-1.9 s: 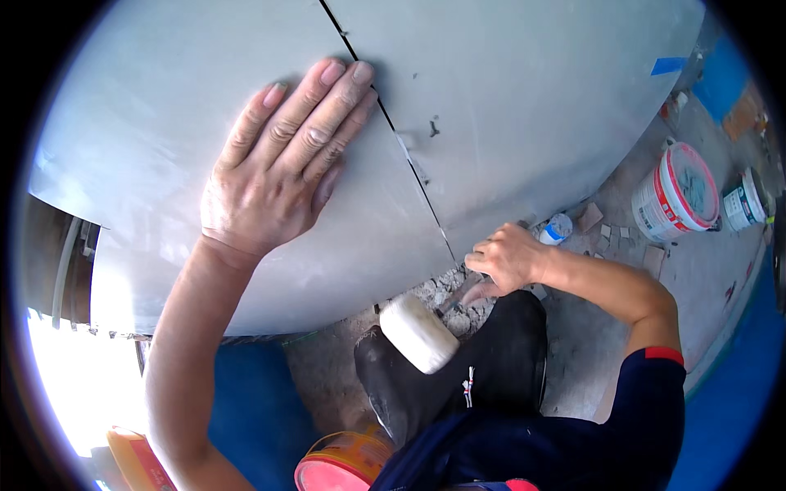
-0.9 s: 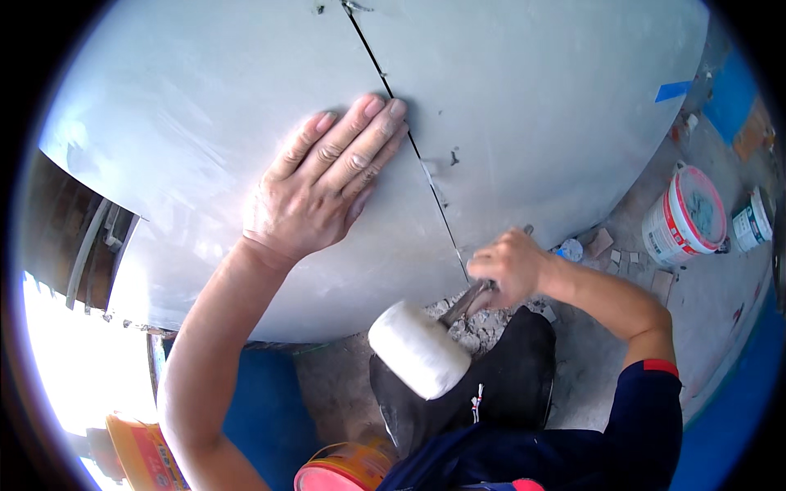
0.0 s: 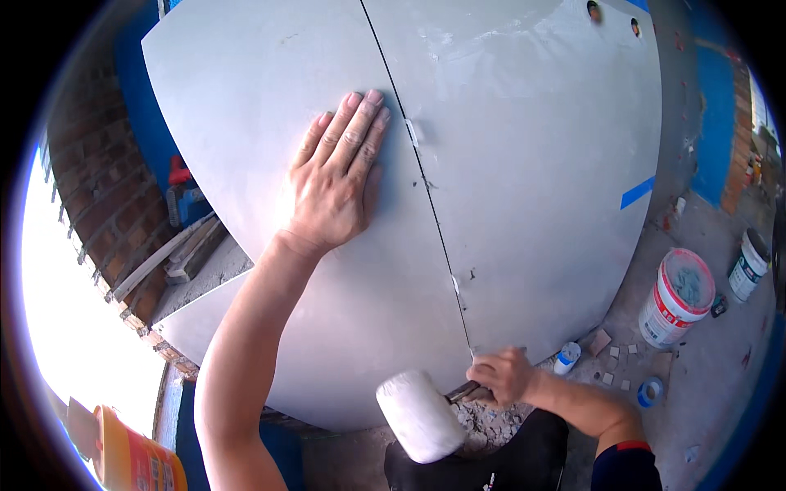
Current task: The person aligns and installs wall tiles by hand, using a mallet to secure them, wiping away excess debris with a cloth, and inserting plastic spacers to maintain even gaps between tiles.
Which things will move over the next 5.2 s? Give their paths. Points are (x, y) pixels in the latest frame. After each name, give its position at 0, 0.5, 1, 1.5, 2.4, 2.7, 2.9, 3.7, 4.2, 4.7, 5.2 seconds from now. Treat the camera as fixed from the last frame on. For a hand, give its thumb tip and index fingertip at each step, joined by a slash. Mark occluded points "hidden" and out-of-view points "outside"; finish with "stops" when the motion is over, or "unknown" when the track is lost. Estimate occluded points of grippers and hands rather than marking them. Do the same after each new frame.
white rubber mallet: (421, 416) (417, 297) (404, 290) (434, 339) (467, 431) (474, 456) (465, 407) (463, 418) (460, 430) (469, 428) (468, 403)
left hand: (374, 163)/(384, 110) (380, 144)/(397, 93) (388, 116)/(402, 61) (343, 241)/(358, 201) (441, 365)/(414, 356) (425, 375)/(403, 366) stops
right hand: (464, 379)/(476, 366) (464, 315)/(483, 312) (453, 309)/(469, 311) (473, 363)/(490, 362) (499, 425)/(509, 416) (501, 436)/(514, 417) (495, 411)/(515, 396) (506, 394)/(524, 373) (503, 399)/(522, 378) (504, 392)/(521, 371) (502, 387)/(522, 367)

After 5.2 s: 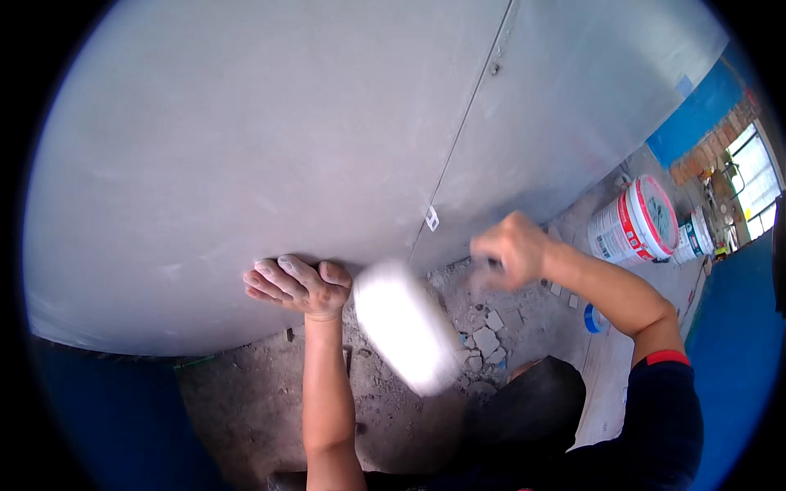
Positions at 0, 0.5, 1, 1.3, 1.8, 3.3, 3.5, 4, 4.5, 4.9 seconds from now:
white rubber mallet: (408, 328) (402, 313) (394, 354) (403, 317) (422, 392) (408, 386) stops
left hand: (320, 266)/(278, 253) (319, 265)/(274, 253) (323, 271)/(282, 257) (320, 260)/(271, 253) (404, 265)/(332, 265) (230, 368)/(227, 359) (225, 355)/(215, 349) (227, 333)/(219, 340) (193, 321)/(177, 336) (217, 331)/(193, 339)
right hand: (466, 295)/(494, 261) (468, 317)/(495, 278) (466, 312)/(496, 277) (464, 305)/(488, 286) (464, 397)/(479, 393) (463, 329)/(468, 321) (508, 300)/(516, 292) (544, 259)/(555, 245) (523, 199)/(538, 181) (451, 100)/(477, 84)

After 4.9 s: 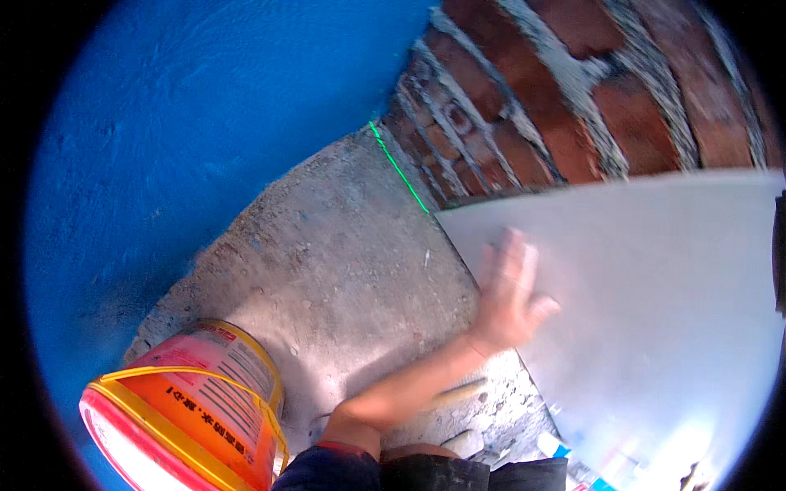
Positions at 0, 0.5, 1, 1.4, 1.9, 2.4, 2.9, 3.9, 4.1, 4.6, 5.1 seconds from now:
white rubber mallet: (463, 444) (463, 444) (464, 442) (456, 455) (444, 461) (447, 463) (446, 463) (444, 460) (470, 466) (485, 484) (487, 486)
left hand: (550, 302)/(522, 244) (435, 329)/(442, 309) (485, 378)/(487, 351) (507, 418)/(511, 391) (490, 378)/(497, 363) (506, 388)/(511, 364) (506, 402)/(514, 383) (498, 369)/(505, 345) (505, 385)/(501, 357) (498, 413)/(496, 409) (492, 435)/(496, 431)
right hand: (682, 474)/(683, 475) (574, 465)/(576, 471) (459, 449)/(469, 440) (444, 472)/(448, 465) (435, 476)/(441, 469) (438, 477)/(445, 471) (437, 477)/(443, 472) (437, 476)/(441, 471) (453, 482)/(456, 478) (478, 490)/outside (526, 462)/(538, 460)

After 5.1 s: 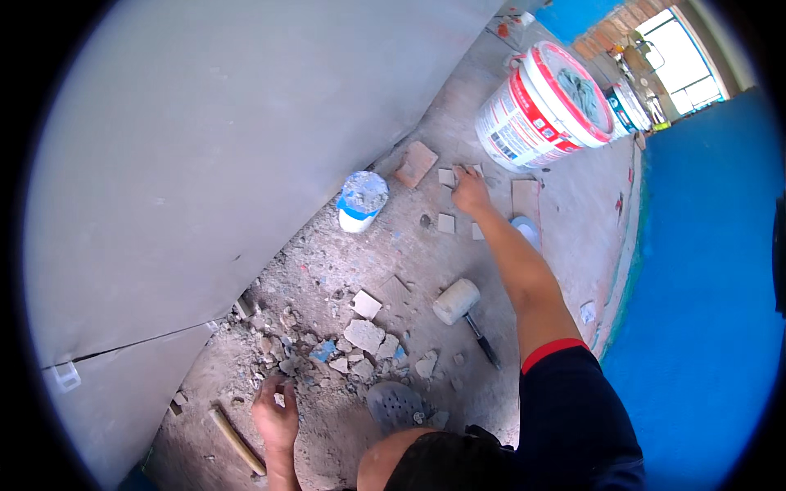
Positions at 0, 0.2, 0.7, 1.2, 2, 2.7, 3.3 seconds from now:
small square tile shim: (446, 177) (450, 177) (268, 371) (194, 380) (193, 376) (200, 373) (200, 373)
left hand: (286, 388)/(280, 385) (286, 394)/(281, 385) (276, 368)/(281, 358) (203, 377)/(202, 383) (205, 368)/(207, 377) (195, 401)/(184, 398) (299, 397)/(286, 381)
right hand: (455, 187)/(454, 164) (460, 182)/(458, 164) (297, 372)/(287, 355) (317, 406)/(314, 395) (311, 420)/(311, 411) (456, 228)/(458, 222) (481, 193)/(486, 171)

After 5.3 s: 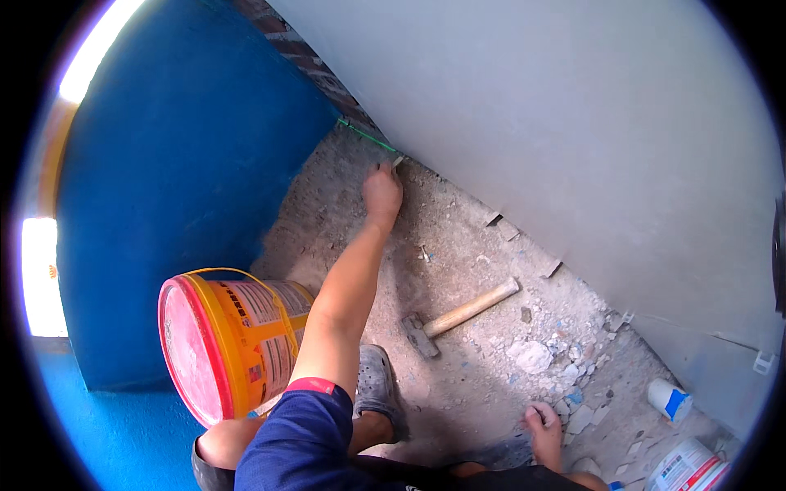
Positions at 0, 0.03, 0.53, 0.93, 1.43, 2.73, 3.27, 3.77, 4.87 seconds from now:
small square tile shim: (397, 162) (398, 162) (410, 177) (419, 172) stops
left hand: (396, 171)/(395, 170) (396, 171)/(395, 169) (415, 187)/(413, 184) (421, 176)/(414, 183) (410, 195)/(403, 193) (421, 301)/(431, 296) (556, 418)/(559, 413) (539, 418)/(546, 414) outside
right hand: (530, 411)/(528, 409) (530, 410)/(527, 409) (527, 405)/(525, 403) (525, 402)/(523, 400) (550, 349)/(553, 341) outside (390, 485)/(391, 482) outside outside

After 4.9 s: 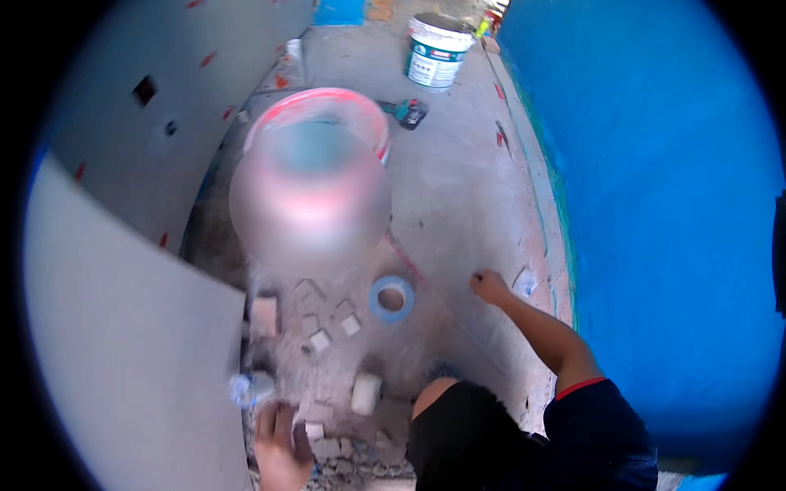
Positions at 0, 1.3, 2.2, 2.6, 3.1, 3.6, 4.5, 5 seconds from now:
flat steel chisel: hidden hidden (318, 458) (314, 467) (311, 487) outside outside outside
left hand: (296, 429)/(292, 408) (420, 159)/(404, 141) outside outside outside outside outside outside
right hand: (471, 280)/(474, 284) (493, 228)/(496, 225) (335, 461)/(326, 451) (322, 475)/(321, 467) outside/(325, 479) outside outside outside

